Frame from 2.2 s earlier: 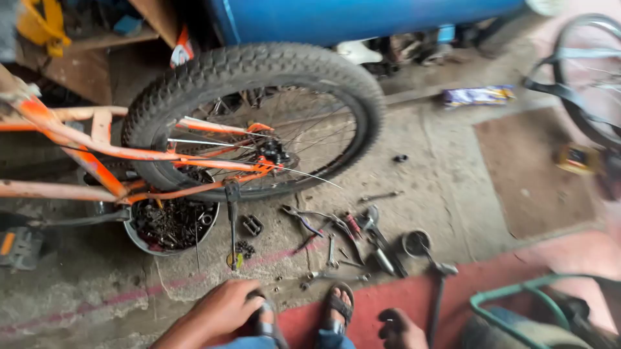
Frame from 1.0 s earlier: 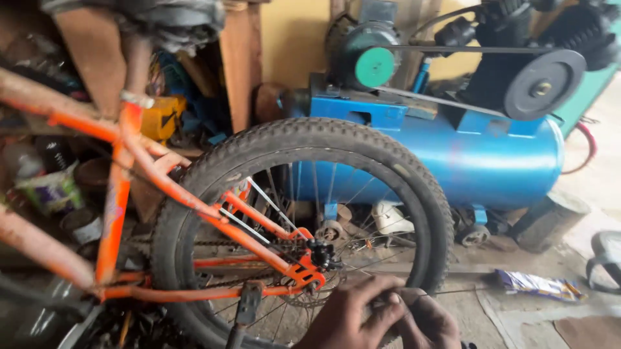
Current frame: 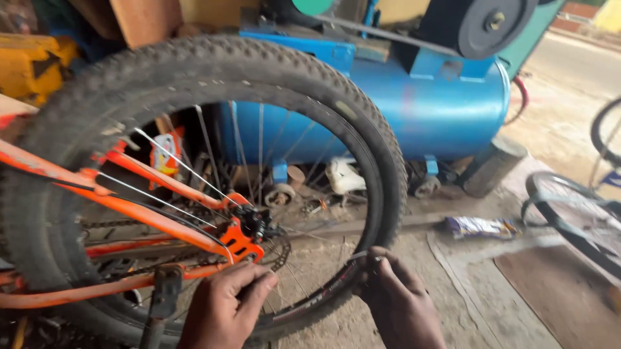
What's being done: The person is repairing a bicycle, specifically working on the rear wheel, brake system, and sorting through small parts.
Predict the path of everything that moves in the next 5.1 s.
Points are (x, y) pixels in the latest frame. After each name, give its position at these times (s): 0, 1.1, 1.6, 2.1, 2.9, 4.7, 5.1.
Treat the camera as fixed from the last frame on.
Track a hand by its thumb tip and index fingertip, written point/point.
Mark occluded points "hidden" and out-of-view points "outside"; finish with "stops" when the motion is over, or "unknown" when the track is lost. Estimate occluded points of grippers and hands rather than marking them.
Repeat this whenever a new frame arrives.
thin silver brake cable: (320, 270) (320, 275) (322, 275) (326, 276) (273, 290) (242, 219) (243, 216)
left hand: (272, 281)/(270, 280) (277, 286)/(276, 281) (276, 285)/(278, 281) (282, 286)/(285, 288) (331, 318)/(329, 318) (234, 230)/(230, 219) (234, 221)/(231, 212)
right hand: (387, 264)/(371, 251) (384, 260)/(368, 251) (379, 264)/(365, 252) (382, 265)/(370, 255) (339, 326)/(344, 310) (275, 229)/(272, 204) (254, 224)/(253, 218)

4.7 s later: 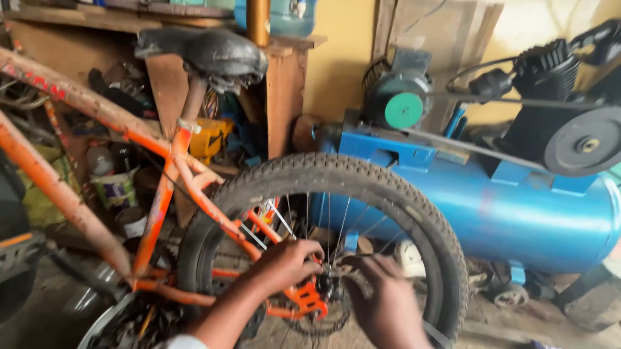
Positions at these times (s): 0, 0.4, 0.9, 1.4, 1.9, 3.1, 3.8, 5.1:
right hand: (351, 281)/(353, 259) (334, 271)/(335, 266) (333, 272)/(334, 268) stops

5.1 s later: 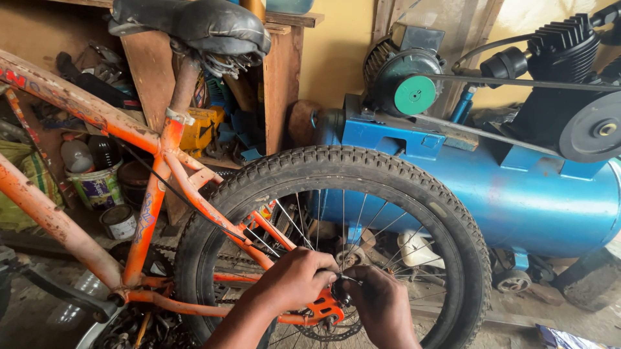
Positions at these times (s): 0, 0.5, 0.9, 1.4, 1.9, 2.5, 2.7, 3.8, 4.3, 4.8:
thin silver brake cable: (348, 279) (341, 278) (431, 324) (430, 326) (425, 292) (284, 250) (284, 251) (374, 290) (396, 333) (345, 282)
left hand: (335, 279)/(335, 274) (333, 278)/(331, 272) (332, 278)/(328, 273) (328, 281)/(327, 274) (304, 269)/(309, 262) (262, 295)/(257, 309) (259, 300)/(263, 310) (322, 304)/(316, 304) (328, 268)/(331, 266) (315, 267)/(320, 260)
right hand: (347, 285)/(349, 274) (345, 283)/(345, 268) (344, 280)/(343, 275) (344, 286)/(343, 280) outside/(434, 333) (311, 245)/(307, 243) (307, 250)/(303, 246) (423, 308)/(415, 303) unknown

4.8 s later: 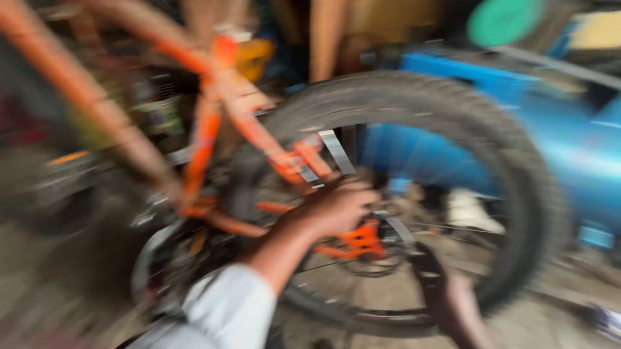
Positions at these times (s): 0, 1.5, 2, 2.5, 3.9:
thin silver brake cable: (400, 230) hidden hidden (436, 268) (436, 268)
black brake caliper: hidden hidden (163, 303) (283, 293) (307, 317)
left hand: (366, 213)/(373, 206) (211, 236)/(211, 228) (161, 293)/(165, 285) (252, 283)/(256, 264) (305, 309)/(311, 285)

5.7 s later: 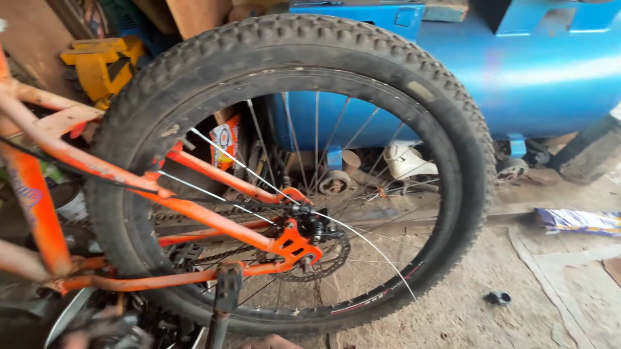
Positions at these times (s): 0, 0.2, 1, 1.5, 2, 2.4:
right hand: (273, 345)/(276, 339) (308, 317)/(306, 311) (344, 251)/(341, 240) (340, 255)/(336, 244) (340, 257)/(336, 248) (347, 256)/(341, 249)

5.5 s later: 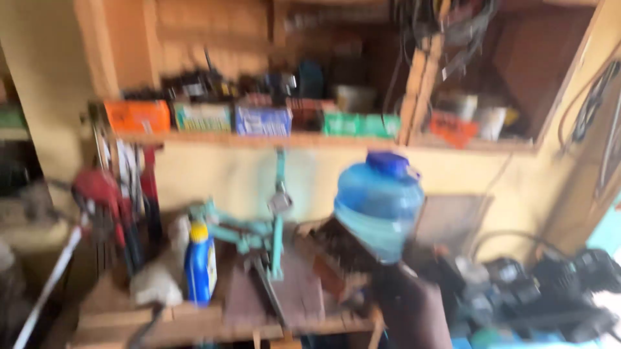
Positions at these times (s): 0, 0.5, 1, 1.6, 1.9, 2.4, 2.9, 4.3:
small cardboard box of bolts: (338, 260) outside outside outside outside outside outside outside
right hand: (378, 280)/(380, 277) outside outside outside outside outside outside outside

